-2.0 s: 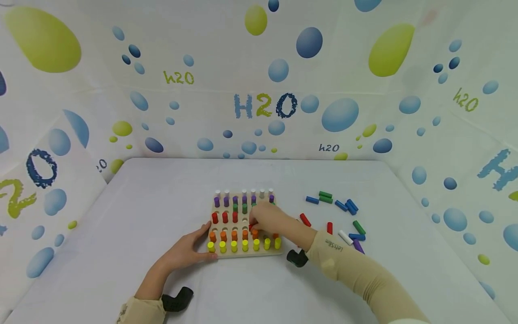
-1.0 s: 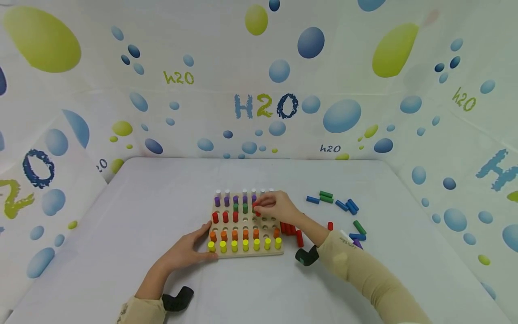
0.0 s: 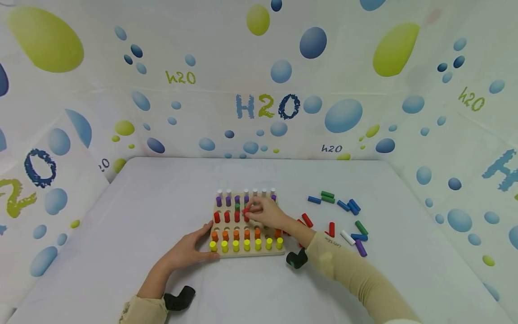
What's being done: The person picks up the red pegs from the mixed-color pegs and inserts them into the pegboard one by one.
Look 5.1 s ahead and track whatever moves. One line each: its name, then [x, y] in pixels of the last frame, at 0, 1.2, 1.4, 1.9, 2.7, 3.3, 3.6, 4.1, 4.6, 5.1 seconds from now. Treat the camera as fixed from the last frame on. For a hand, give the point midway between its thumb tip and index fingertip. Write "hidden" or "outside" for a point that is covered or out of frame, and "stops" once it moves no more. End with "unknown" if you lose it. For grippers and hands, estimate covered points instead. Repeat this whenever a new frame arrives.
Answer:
red peg: [307, 220] [307, 220] [307, 220] [307, 220] [307, 220] [307, 225] [308, 225] [309, 216] [295, 208] [281, 207]
right hand: [240, 213] [249, 209] [260, 204] [285, 204] [296, 218] [296, 219] [297, 218] [296, 212] [287, 204] [275, 201]

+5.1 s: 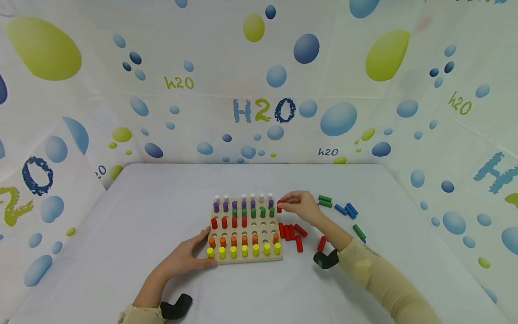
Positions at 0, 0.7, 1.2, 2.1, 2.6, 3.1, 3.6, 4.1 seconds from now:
red peg: [279, 208] [258, 212] [254, 220] stops
right hand: [273, 203] [253, 209] [248, 215] [248, 218] [269, 212] [294, 210] [312, 212] [320, 226]

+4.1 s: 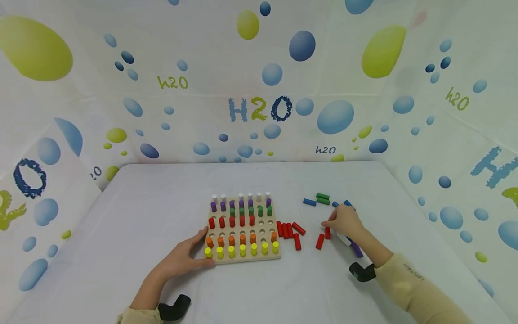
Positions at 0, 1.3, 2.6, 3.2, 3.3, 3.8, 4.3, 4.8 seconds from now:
red peg: [328, 232] [330, 232] [302, 209] [279, 210] [276, 211] [262, 217] stops
right hand: [318, 224] [318, 224] [295, 205] [273, 207] [269, 207] [257, 214] stops

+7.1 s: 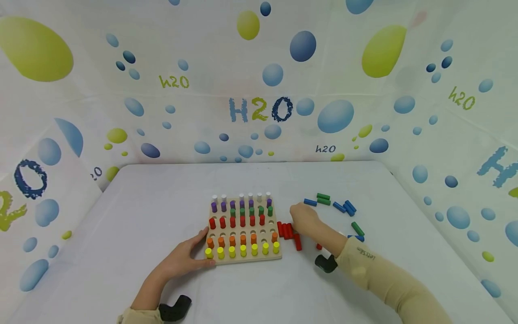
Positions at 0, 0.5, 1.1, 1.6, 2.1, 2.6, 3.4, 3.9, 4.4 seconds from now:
red peg: [297, 230] [296, 221] [288, 213] [276, 213] [272, 218] stops
right hand: [288, 223] [286, 218] [282, 209] [271, 210] [266, 216] [265, 218] [274, 217] [273, 228] [274, 233]

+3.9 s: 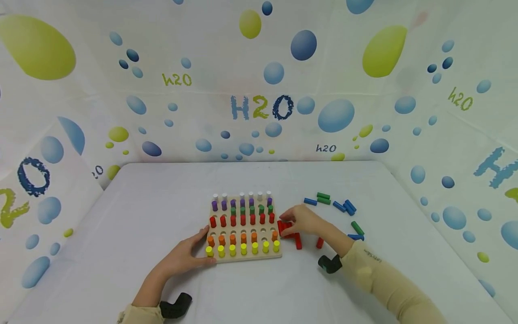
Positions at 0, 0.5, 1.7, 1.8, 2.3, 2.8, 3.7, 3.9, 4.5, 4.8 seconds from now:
red peg: [281, 227] [283, 230] [286, 233] [286, 233] [286, 234] [286, 234] [286, 235] [286, 230] [269, 221] [254, 223]
right hand: [273, 227] [274, 231] [277, 236] [278, 237] [276, 237] [279, 232] [281, 234] [281, 228] [265, 219] [247, 221]

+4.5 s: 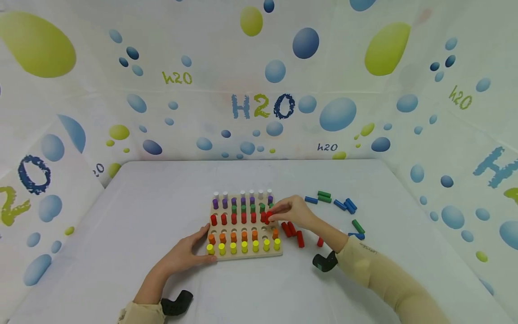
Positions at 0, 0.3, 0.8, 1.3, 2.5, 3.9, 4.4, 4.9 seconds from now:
red peg: [267, 217] [252, 218] [226, 222] [214, 224] [213, 229] stops
right hand: [263, 215] [246, 217] [220, 221] [207, 225] [210, 223] [275, 216] [278, 224] [275, 223]

